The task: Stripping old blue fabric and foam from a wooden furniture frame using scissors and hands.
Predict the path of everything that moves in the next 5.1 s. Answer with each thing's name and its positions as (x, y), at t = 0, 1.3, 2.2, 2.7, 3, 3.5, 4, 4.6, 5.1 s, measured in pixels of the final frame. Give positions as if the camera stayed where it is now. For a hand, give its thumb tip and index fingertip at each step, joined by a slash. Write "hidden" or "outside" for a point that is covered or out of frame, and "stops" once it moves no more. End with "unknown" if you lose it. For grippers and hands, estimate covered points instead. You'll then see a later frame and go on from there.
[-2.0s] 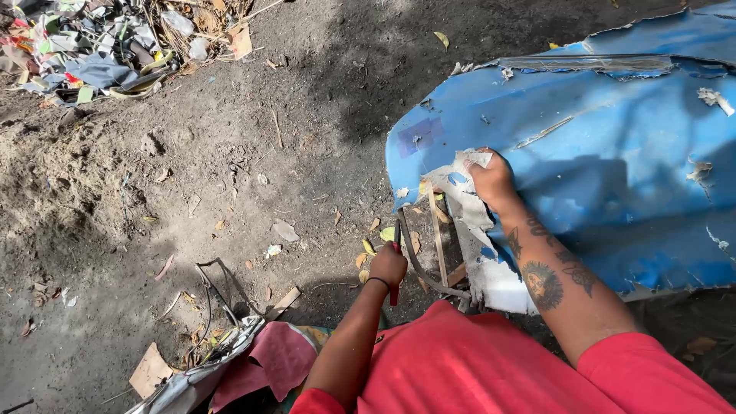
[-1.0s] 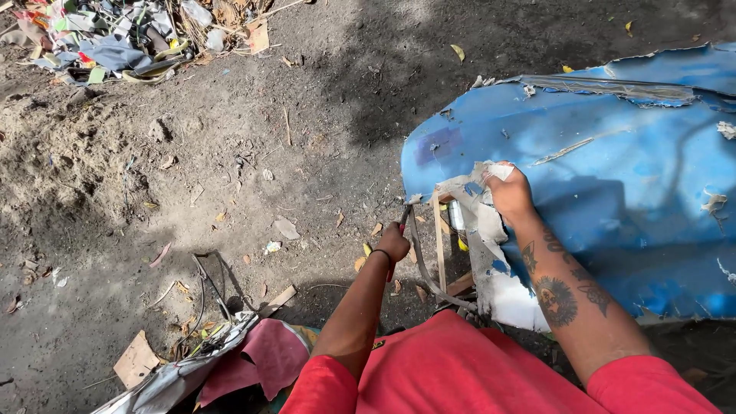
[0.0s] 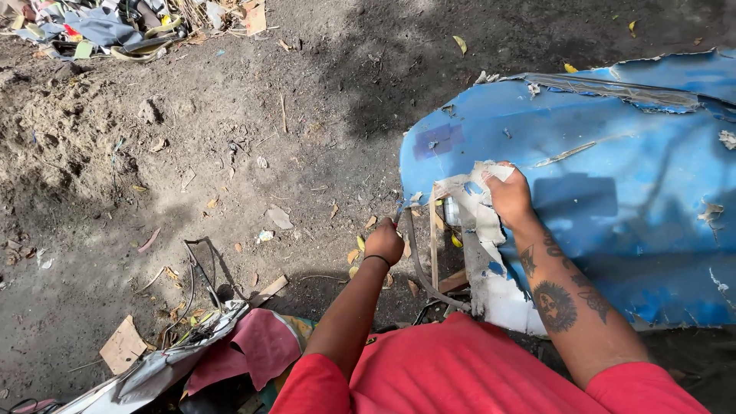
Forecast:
red-handled scissors: (392, 225) (366, 235) (396, 229) (398, 229) (364, 226) (396, 222) (388, 222) (393, 219) (383, 216)
torn blue fabric cover: (598, 193) (604, 163) (581, 165) (585, 165) (583, 167) (585, 165) (581, 163) (577, 163) (575, 161)
left hand: (395, 232)/(394, 235) (377, 233)/(367, 251) (403, 247)/(395, 221) (400, 240)/(400, 232) (366, 241)/(377, 220) (400, 240)/(396, 223) (389, 236)/(391, 228) (394, 239)/(394, 214) (388, 226)/(391, 217)
right hand: (488, 179)/(489, 174) (481, 173)/(489, 165) (484, 185)/(504, 183) (492, 189)/(509, 193) (489, 187)/(502, 189) (495, 189)/(505, 189) (495, 186)/(501, 186) (492, 187)/(497, 187) (485, 182)/(493, 184)

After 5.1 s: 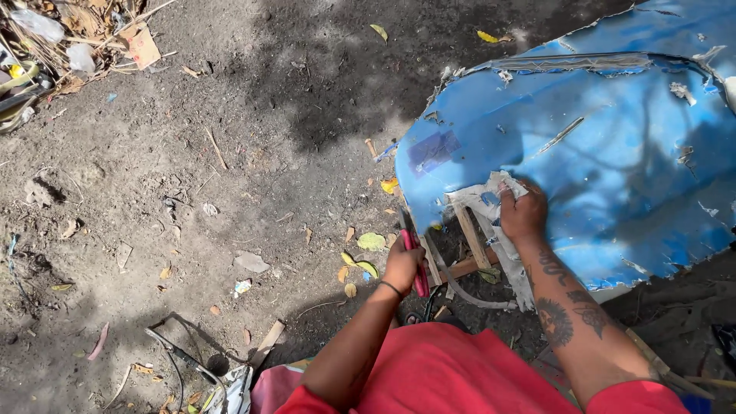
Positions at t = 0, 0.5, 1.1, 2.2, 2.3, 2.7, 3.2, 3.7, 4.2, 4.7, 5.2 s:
red-handled scissors: (411, 247) (410, 238) (392, 243) (408, 233) (407, 233) (374, 242) (403, 228) (392, 228) (398, 223) stops
left hand: (420, 255)/(419, 245) (416, 256)/(407, 235) (400, 252)/(397, 246) (410, 237)/(416, 220) (411, 241)/(415, 224) (386, 258)/(379, 239) (407, 240)/(403, 231) (402, 250)/(394, 227) (403, 235)/(401, 229) (414, 247)/(402, 224) (405, 239)/(400, 229)

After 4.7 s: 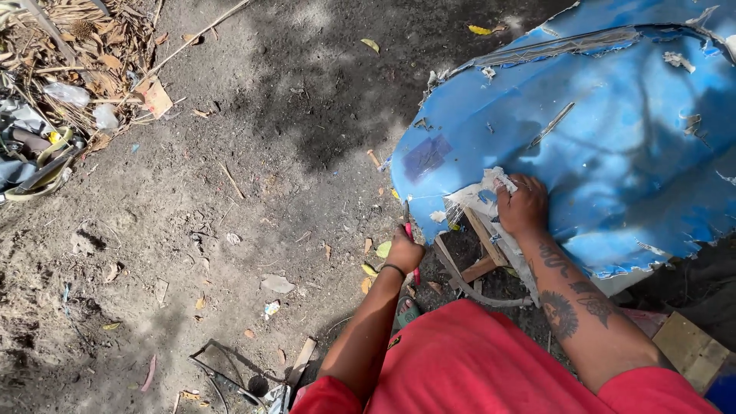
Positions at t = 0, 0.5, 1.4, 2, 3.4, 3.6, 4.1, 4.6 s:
red-handled scissors: (409, 235) (406, 233) (413, 235) (407, 234) (407, 229) (407, 229) (386, 242) (410, 236)
left hand: (423, 253)/(408, 232) (412, 247)/(407, 238) (418, 243)/(420, 235) (419, 252)/(411, 230) (416, 245)/(406, 230) (417, 243)/(406, 231) (397, 255)/(394, 240) (418, 247)/(408, 235)

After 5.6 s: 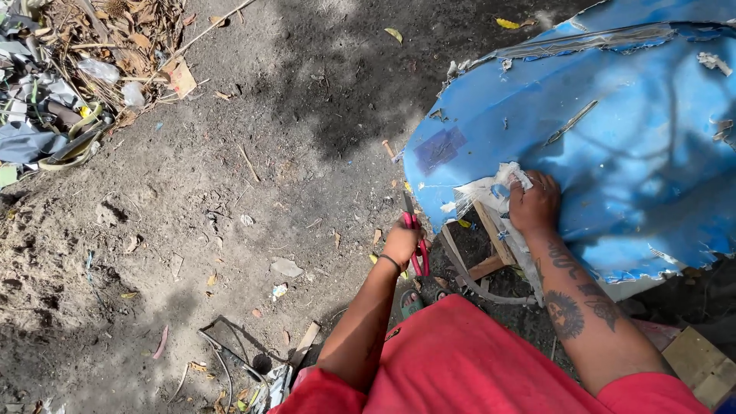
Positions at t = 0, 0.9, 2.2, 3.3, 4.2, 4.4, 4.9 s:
red-handled scissors: (413, 230) (387, 253) (402, 214) (402, 211) (401, 206) (400, 207) (385, 215)
torn blue fabric cover: (607, 128) (599, 126) (592, 125) (606, 118) (603, 120) (602, 118) (600, 114)
left hand: (423, 236)/(423, 227) (397, 255)/(395, 249) (412, 227)/(399, 214) (404, 225)/(399, 216) (405, 210)/(406, 212) (406, 218)/(406, 213) (390, 227)/(396, 213)
right hand: (517, 180)/(523, 174) (452, 211)/(432, 194) (458, 150)/(472, 149) (459, 151)/(469, 149) (456, 148)/(465, 149) (456, 149)/(466, 149) (466, 144)/(477, 147)

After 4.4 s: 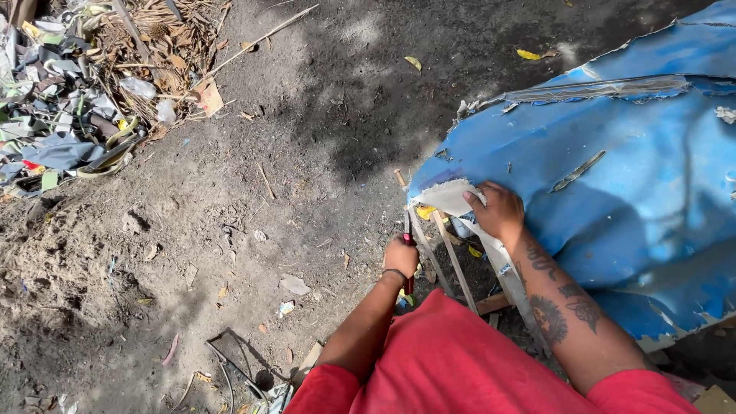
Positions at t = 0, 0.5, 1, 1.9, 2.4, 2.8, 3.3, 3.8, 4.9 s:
red-handled scissors: (407, 239) (390, 250) (400, 239) (398, 241) (397, 230) (407, 233) (401, 225) (402, 231) (390, 237)
torn blue fabric cover: (616, 168) (615, 163) (609, 166) (611, 165) (608, 161) (608, 161) (607, 159) (602, 155) (639, 149)
left hand: (413, 251)/(414, 245) (394, 263)/(402, 249) (408, 254)/(397, 240) (402, 246)/(409, 235) (402, 239)/(399, 235) (404, 243)/(410, 239) (405, 238)/(404, 233) (403, 242)/(404, 228) (396, 225)/(399, 229)
right hand: (464, 189)/(476, 188) (475, 184)/(487, 186) (480, 184)/(488, 188) (478, 184)/(488, 190) (494, 179)/(500, 188) (497, 182)/(503, 189) (496, 180)/(503, 189) (490, 178)/(496, 190) (491, 172)/(502, 171)

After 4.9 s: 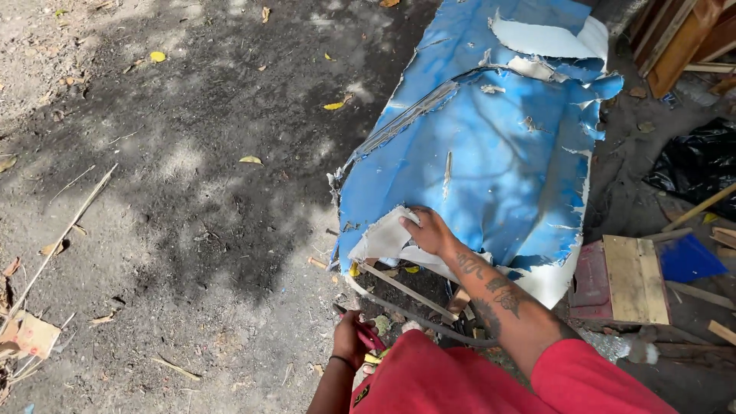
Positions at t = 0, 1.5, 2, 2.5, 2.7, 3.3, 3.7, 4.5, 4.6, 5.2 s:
red-handled scissors: (361, 329) (338, 292) (338, 295) (342, 304) (343, 299) (345, 299) (345, 294) (341, 289) (341, 291) (334, 311)
torn blue fabric cover: (477, 140) (496, 136) (496, 133) (494, 138) (493, 136) (490, 131) (482, 134) stops
left hand: (358, 315)/(362, 315) (337, 309)/(337, 296) (345, 309)/(348, 294) (341, 324)/(335, 298) (345, 324)/(336, 294) (350, 322)/(341, 299) (350, 312)/(339, 297) (345, 309)/(343, 299) (349, 309)/(349, 301) (340, 317)/(346, 298)

